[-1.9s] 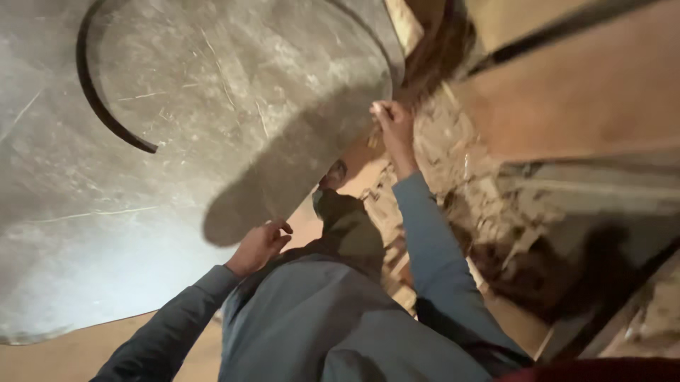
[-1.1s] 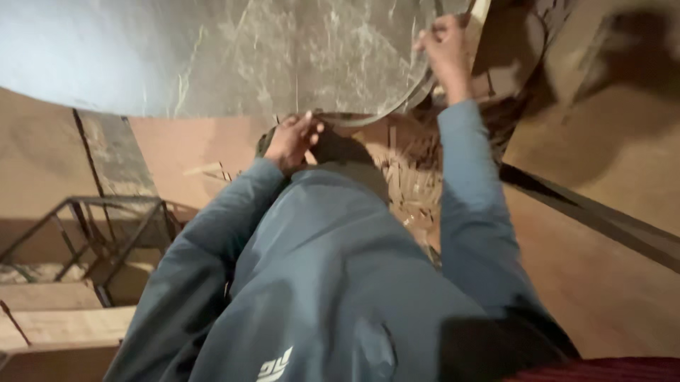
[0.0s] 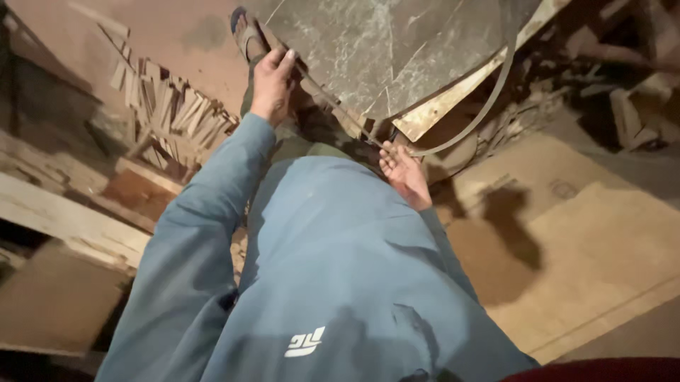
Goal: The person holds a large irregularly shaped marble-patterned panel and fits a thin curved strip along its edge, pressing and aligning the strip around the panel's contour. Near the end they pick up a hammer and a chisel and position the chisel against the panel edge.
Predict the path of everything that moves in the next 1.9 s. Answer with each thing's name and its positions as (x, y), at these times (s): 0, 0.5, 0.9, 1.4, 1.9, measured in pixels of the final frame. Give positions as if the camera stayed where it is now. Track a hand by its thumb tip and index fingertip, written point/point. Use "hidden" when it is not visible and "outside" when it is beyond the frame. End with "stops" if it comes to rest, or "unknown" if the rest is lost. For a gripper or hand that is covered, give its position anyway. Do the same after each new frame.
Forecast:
thin curved edge banding strip: (467, 132) (478, 113) (478, 118) (500, 93) (495, 104)
left hand: (294, 49)/(294, 57) (297, 43)/(303, 44) (296, 43)/(298, 57) (304, 40)/(304, 51) (318, 59)/(308, 78)
right hand: (400, 144)/(397, 146) (407, 136)/(401, 141) (408, 133)/(402, 138) (411, 129)/(400, 128) (382, 161)/(380, 160)

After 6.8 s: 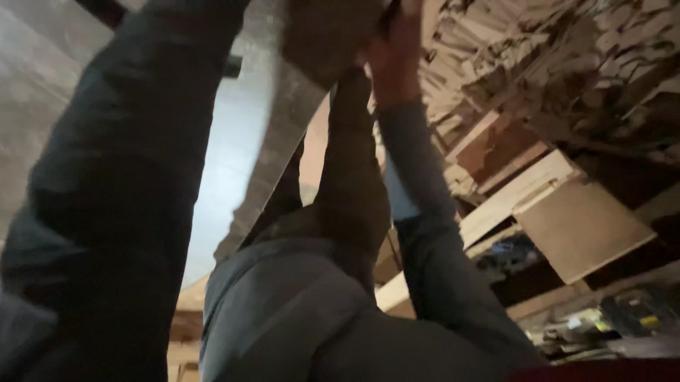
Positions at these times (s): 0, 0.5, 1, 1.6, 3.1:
large gray marble-patterned panel: (244, 133) (244, 133) (244, 133) (244, 133) (39, 119)
thin curved edge banding strip: (106, 13) (105, 6) outside outside outside
right hand: (366, 1)/outside (319, 76)/(326, 44) outside outside (398, 117)/(386, 147)

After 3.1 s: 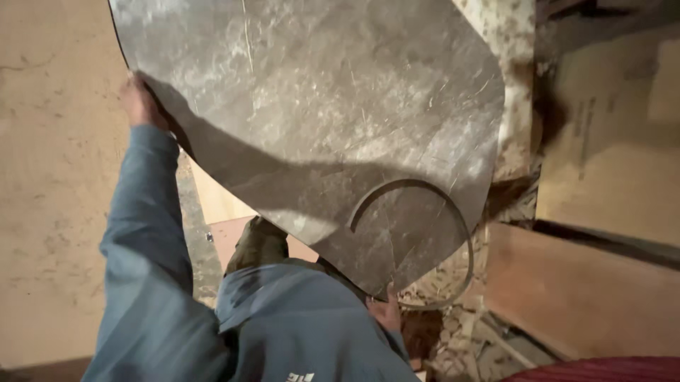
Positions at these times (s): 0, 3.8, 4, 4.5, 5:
large gray marble-patterned panel: (319, 111) (372, 267) stops
thin curved edge banding strip: (470, 255) (313, 215) (306, 229) (369, 309) (379, 296)
left hand: (130, 58)/(144, 64) (347, 289)/(367, 287) (306, 335)/(304, 329) (324, 307)/(325, 296) (325, 299)/(327, 288)
right hand: (387, 278)/(360, 292) (346, 307)/(337, 292) (336, 314)/(334, 303) (345, 315)/(338, 300) (357, 300)/(352, 287)

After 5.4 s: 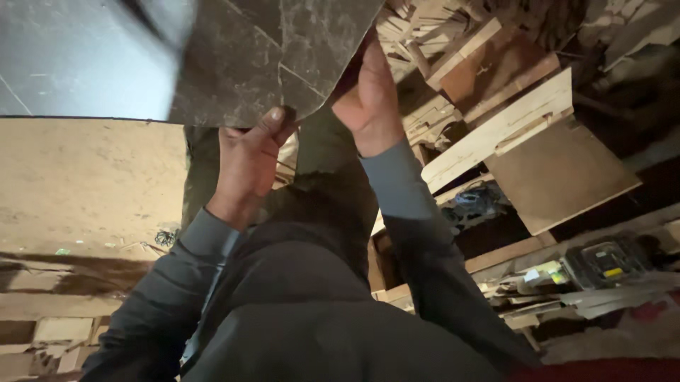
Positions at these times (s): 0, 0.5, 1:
thin curved edge banding strip: (356, 58) outside outside
left hand: (276, 111)/(271, 91) (280, 101)/(285, 90) (301, 89)/(308, 69)
right hand: (363, 24)/(336, 13) (333, 61)/(331, 59) (350, 32)/(326, 18)

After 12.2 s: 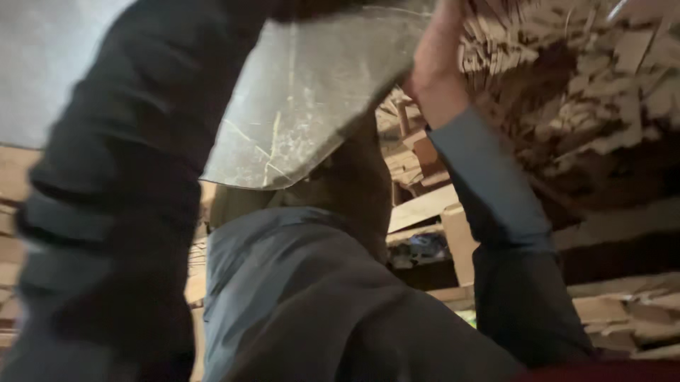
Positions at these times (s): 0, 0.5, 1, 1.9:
large gray marble-patterned panel: (287, 85) (312, 30) outside outside

